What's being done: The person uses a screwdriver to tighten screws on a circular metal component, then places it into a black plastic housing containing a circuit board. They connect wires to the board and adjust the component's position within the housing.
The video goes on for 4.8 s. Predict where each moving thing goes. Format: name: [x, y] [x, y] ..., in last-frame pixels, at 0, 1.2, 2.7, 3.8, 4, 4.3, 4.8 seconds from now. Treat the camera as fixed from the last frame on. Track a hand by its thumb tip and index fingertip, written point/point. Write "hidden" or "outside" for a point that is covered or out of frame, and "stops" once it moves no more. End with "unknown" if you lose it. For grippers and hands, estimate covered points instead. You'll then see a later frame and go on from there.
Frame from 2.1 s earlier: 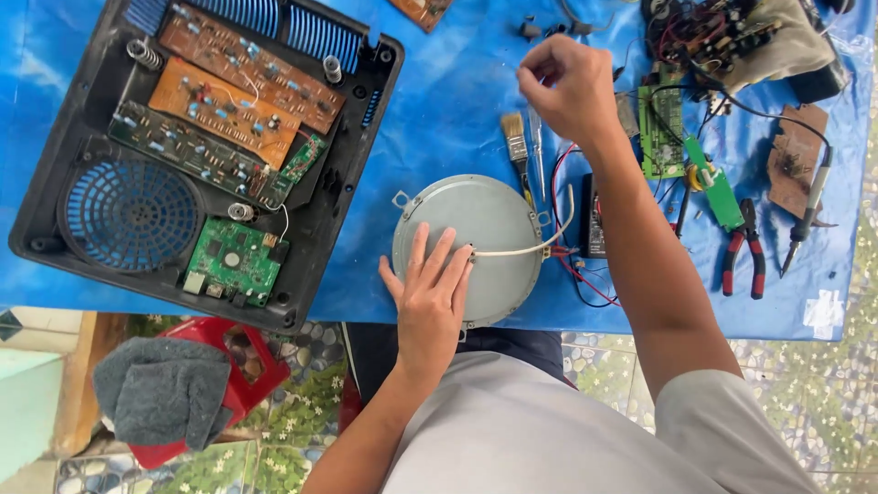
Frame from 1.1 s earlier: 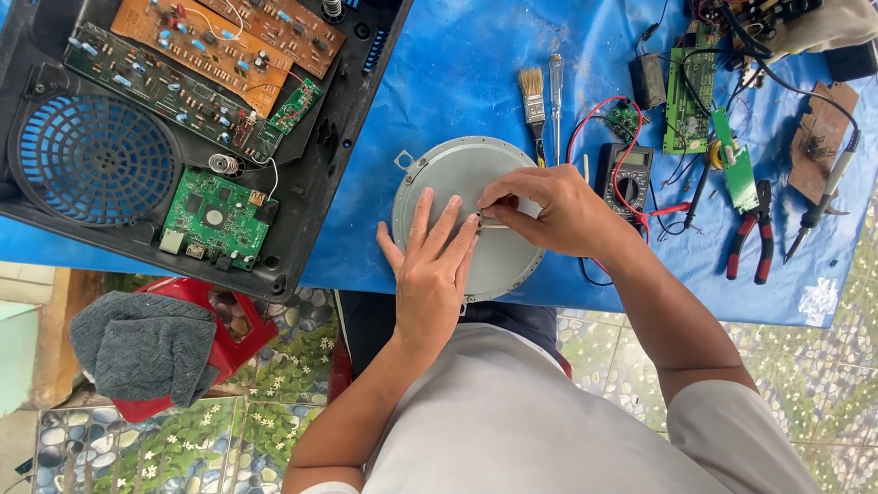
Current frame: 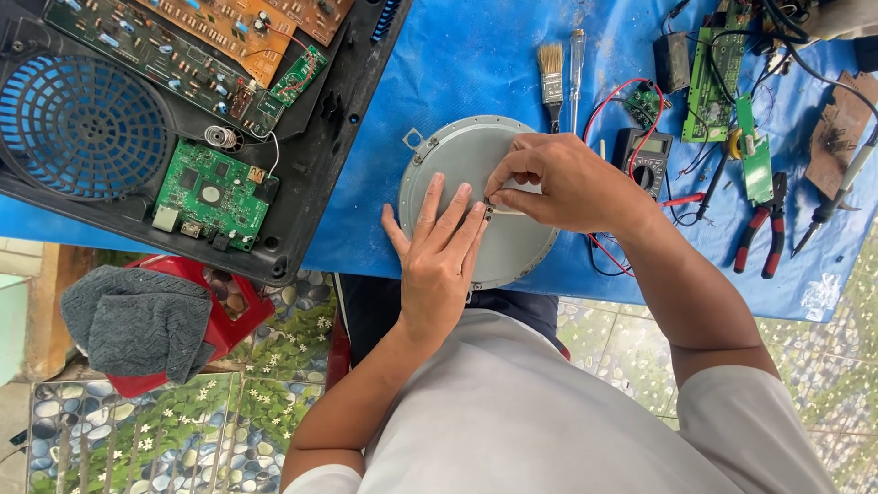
clear-handled screwdriver: [576, 75] [576, 75] [571, 73] [577, 163] [568, 179] [560, 182] [545, 186]
right hand: [498, 197]/[486, 192] [496, 195]/[489, 189] [565, 102]/[586, 81] [554, 177]/[637, 111] [555, 193]/[615, 134] [548, 194]/[600, 146] [537, 197]/[576, 154]

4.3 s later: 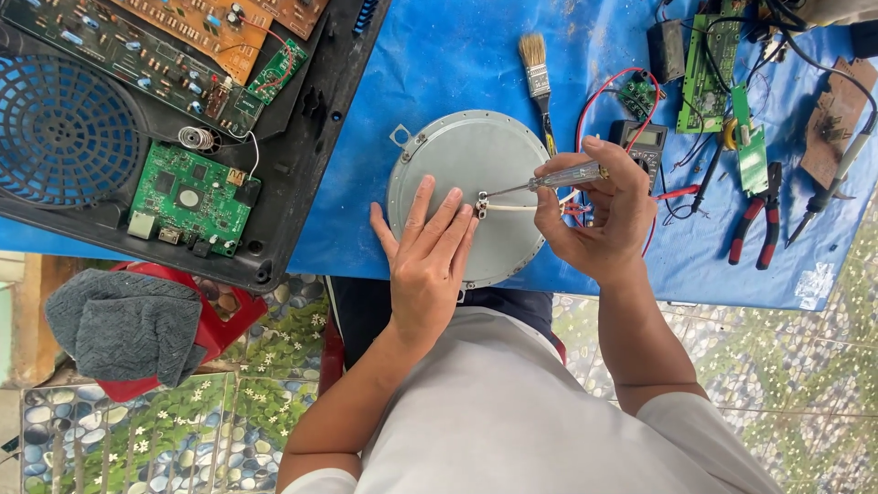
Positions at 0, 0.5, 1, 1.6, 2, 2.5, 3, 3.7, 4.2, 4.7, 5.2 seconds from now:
clear-handled screwdriver: [553, 180] [537, 184] [519, 200] [512, 204] [495, 208] [490, 205] [483, 204] [504, 198] [487, 205] [485, 209] [495, 203]
left hand: [476, 225]/[478, 210] [476, 225]/[477, 210] [475, 225]/[477, 210] [476, 225]/[478, 210] [475, 224]/[477, 209] [474, 224]/[476, 208] [453, 224]/[441, 191] [434, 223]/[431, 181] stops
right hand: [541, 192]/[594, 142] [529, 195]/[568, 151] [515, 206]/[517, 172] [506, 216]/[504, 175] [505, 218]/[486, 184] [503, 205]/[490, 168] [494, 214]/[475, 182] [491, 202]/[487, 163] [498, 212]/[489, 189] [491, 213]/[482, 184] [492, 201]/[489, 170]

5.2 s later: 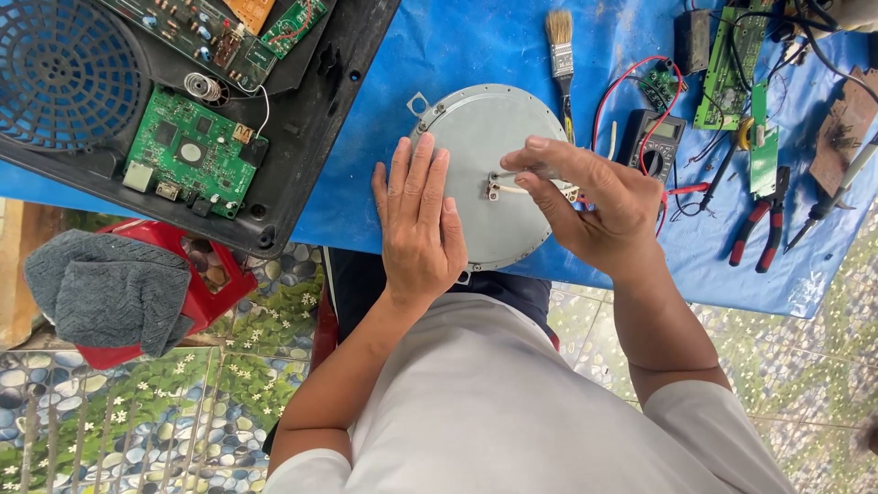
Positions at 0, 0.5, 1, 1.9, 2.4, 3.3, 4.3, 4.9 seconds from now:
round grey metal plate with white wire: [486, 177] [486, 177] [486, 177] [486, 177] [486, 177] [489, 196] [499, 197] [501, 201]
clear-handled screwdriver: [521, 174] [617, 185] [513, 196] [515, 194] [600, 150] [588, 163] [582, 163] outside
left hand: [447, 201]/[446, 153] [449, 199]/[445, 153] [451, 201]/[477, 165] [452, 195]/[458, 159] [431, 184]/[406, 135] [395, 177]/[373, 129] [438, 169]/[399, 122] [425, 176]/[419, 141]
right hand: [512, 177]/[516, 140] [601, 187]/[662, 138] [511, 194]/[505, 184] [505, 194]/[495, 181] [569, 163]/[588, 132] [547, 203]/[572, 145] [518, 226]/[572, 141] outside

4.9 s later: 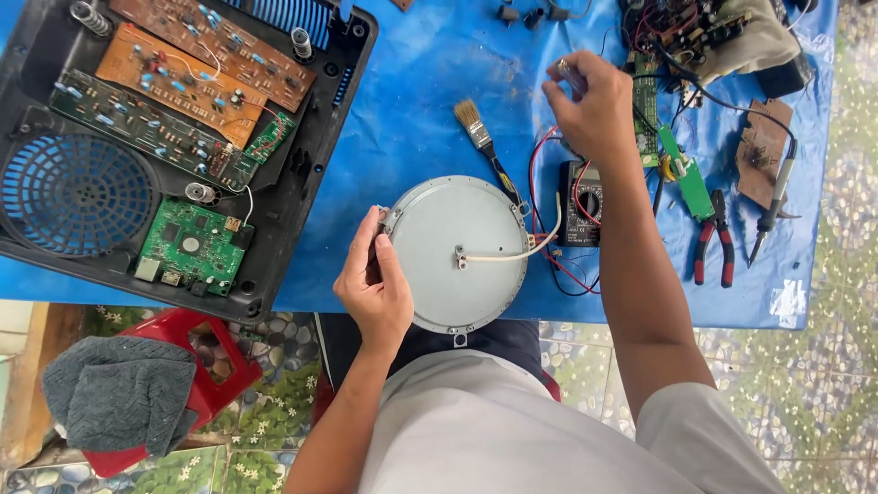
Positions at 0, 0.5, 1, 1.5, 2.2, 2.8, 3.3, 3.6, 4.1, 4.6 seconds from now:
clear-handled screwdriver: [568, 74] [532, 20] [522, 16] [522, 15] [505, 270] [495, 266] [489, 265] [492, 248] [480, 232] [486, 255]
right hand: [546, 83]/[551, 79] [520, 37]/[527, 15] [504, 20]/[522, 13] [507, 18]/[521, 11] [482, 271]/[464, 260] [472, 265]/[462, 265] [474, 264]/[461, 263] [471, 261]/[466, 252] [472, 260]/[473, 243] [473, 265]/[473, 256]

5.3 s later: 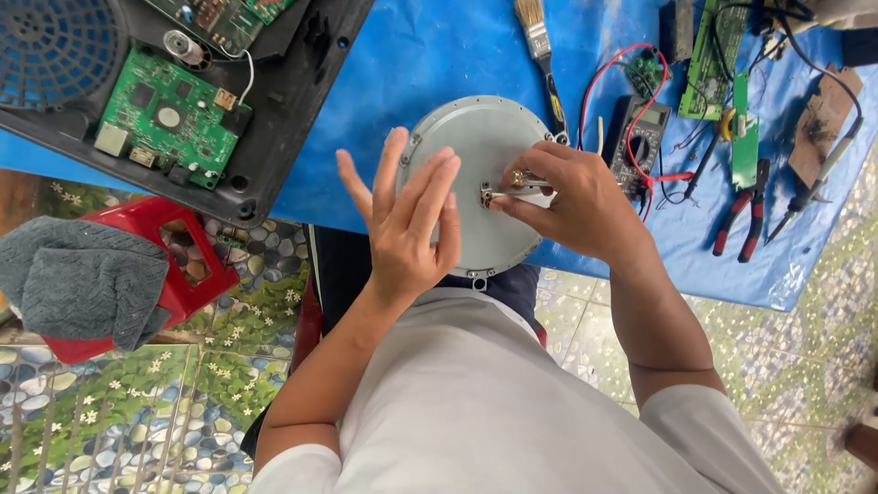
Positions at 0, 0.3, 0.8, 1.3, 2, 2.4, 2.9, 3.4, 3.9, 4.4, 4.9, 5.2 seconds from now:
clear-handled screwdriver: [531, 180] [531, 182] [613, 218] [561, 228] [547, 218] [545, 211] [543, 211] [491, 210] [486, 202] [492, 207] [499, 212] [488, 213]
left hand: [445, 194]/[461, 161] [487, 212]/[499, 200] [474, 214]/[485, 202] [471, 219]/[485, 201] stops
right hand: [503, 197]/[502, 184] [507, 203]/[504, 181] [603, 230]/[602, 208] [559, 236]/[567, 204] [540, 223]/[544, 194] [538, 214]/[546, 187] [528, 215]/[547, 181] [496, 239]/[485, 218] [510, 231]/[501, 199] [519, 233]/[513, 209] [511, 222]/[520, 200] [499, 238]/[497, 228]

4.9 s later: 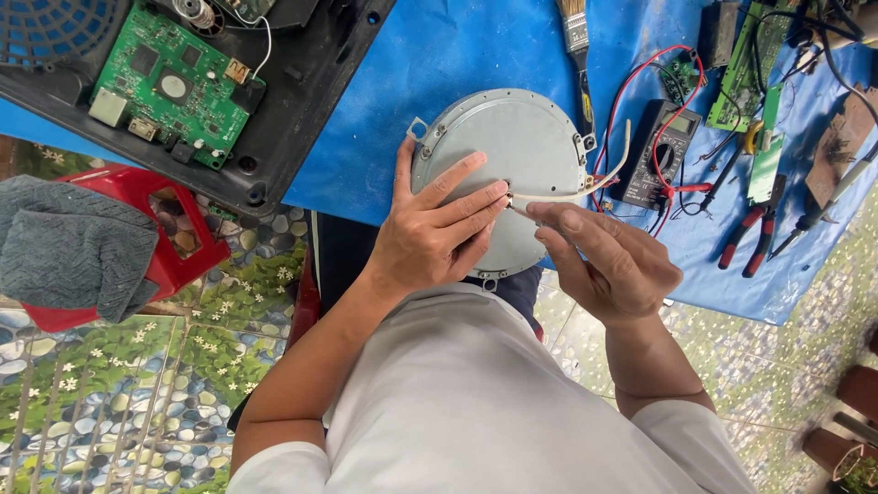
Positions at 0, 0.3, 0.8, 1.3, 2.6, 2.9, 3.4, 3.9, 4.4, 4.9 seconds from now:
clear-handled screwdriver: [532, 220] [521, 221] [534, 224] [542, 217] [535, 226] [533, 228] [544, 232] [548, 240] [555, 236] [559, 237]
right hand: [542, 231]/[559, 210] [529, 247]/[532, 239] [537, 235]/[562, 220] [541, 220]/[575, 207] [540, 241]/[560, 233] [535, 243]/[554, 232] [537, 237]/[556, 222] [531, 241]/[548, 229] [539, 235]/[566, 231] [544, 239]/[561, 226]

